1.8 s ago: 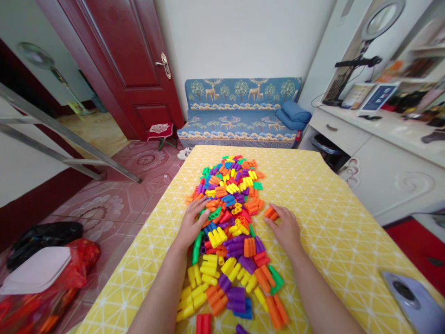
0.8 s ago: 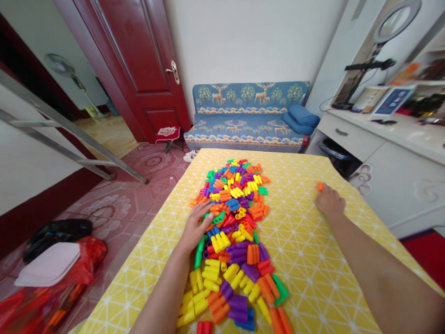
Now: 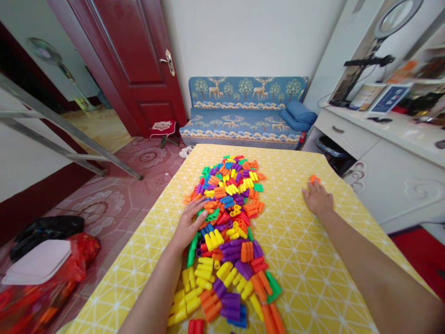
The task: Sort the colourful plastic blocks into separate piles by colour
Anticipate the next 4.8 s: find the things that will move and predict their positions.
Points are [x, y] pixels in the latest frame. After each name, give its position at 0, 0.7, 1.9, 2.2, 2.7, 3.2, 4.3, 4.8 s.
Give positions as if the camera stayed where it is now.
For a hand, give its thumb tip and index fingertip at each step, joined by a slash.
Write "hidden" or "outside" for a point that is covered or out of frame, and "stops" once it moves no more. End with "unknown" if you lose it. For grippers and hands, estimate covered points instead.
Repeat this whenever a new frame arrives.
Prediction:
orange plastic block: [255, 206] [255, 206] [291, 197] [296, 196] [301, 177] stops
orange plastic block: hidden hidden [251, 212] [251, 212] [251, 212] [251, 212] [278, 203] [283, 200]
right hand: [305, 189]/[309, 183] [280, 201]/[287, 191] [290, 205]/[283, 200] [285, 207]/[294, 199] [286, 184]/[299, 178] [283, 185]/[293, 177] [276, 206]/[278, 197] [265, 212]/[280, 200]

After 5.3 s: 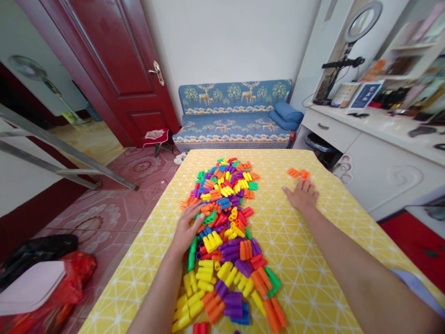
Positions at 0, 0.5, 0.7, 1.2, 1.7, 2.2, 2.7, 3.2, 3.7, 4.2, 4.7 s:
orange plastic block: [291, 189] [305, 182] stops
yellow plastic block: hidden hidden hidden [238, 200] [251, 210] [280, 201] [275, 186] [272, 175] [266, 179] stops
purple plastic block: hidden hidden hidden hidden hidden hidden hidden hidden hidden [239, 204] [228, 197]
left hand: [204, 215]/[207, 206] [223, 198]/[222, 186] [228, 202]/[234, 188] [239, 200]/[238, 202] [248, 213]/[247, 214] [247, 216]/[248, 209] [248, 217]/[249, 210] [248, 215]/[249, 209] [248, 215]/[248, 210] [244, 211]/[242, 189] [231, 199]/[234, 193]
right hand: [285, 185]/[302, 179] [280, 194]/[293, 190] [276, 197]/[288, 192] [268, 201]/[267, 192] [251, 212]/[248, 208] [284, 197]/[286, 192] [264, 191]/[269, 181] [264, 184]/[269, 173] [255, 187]/[259, 178] [243, 203]/[238, 193] [246, 200]/[245, 199]

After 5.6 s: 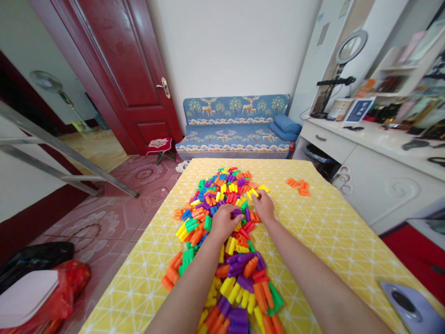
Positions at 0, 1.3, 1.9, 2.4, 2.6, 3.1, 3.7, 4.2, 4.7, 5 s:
yellow plastic block: [264, 189] [271, 187] [272, 181] stops
yellow plastic block: [252, 194] hidden hidden [273, 183] stops
left hand: [242, 216]/[242, 210] [243, 216]/[242, 211] [242, 216]/[241, 211] [241, 215]/[241, 209] [241, 215]/[242, 210] [235, 215]/[236, 204] [208, 212]/[206, 204] [208, 212]/[212, 208] [220, 217]/[222, 214] [219, 217]/[221, 214]
right hand: [253, 195]/[255, 195] [268, 210]/[268, 198] [263, 197]/[271, 187] [262, 194]/[272, 184] [256, 203]/[263, 194] [246, 221]/[247, 208] [247, 226]/[243, 218] [249, 219]/[243, 225] [247, 224]/[239, 213] [246, 221]/[239, 213]

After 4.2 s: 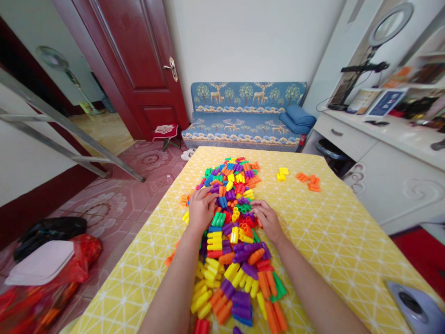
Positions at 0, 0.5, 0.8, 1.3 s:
green plastic block: hidden [246, 208] [248, 208] [283, 201]
left hand: [215, 200]/[219, 196] [227, 205]/[229, 203] stops
right hand: [256, 210]/[250, 215] [253, 214]/[246, 203] [252, 211]/[246, 203] [294, 202]/[294, 197]

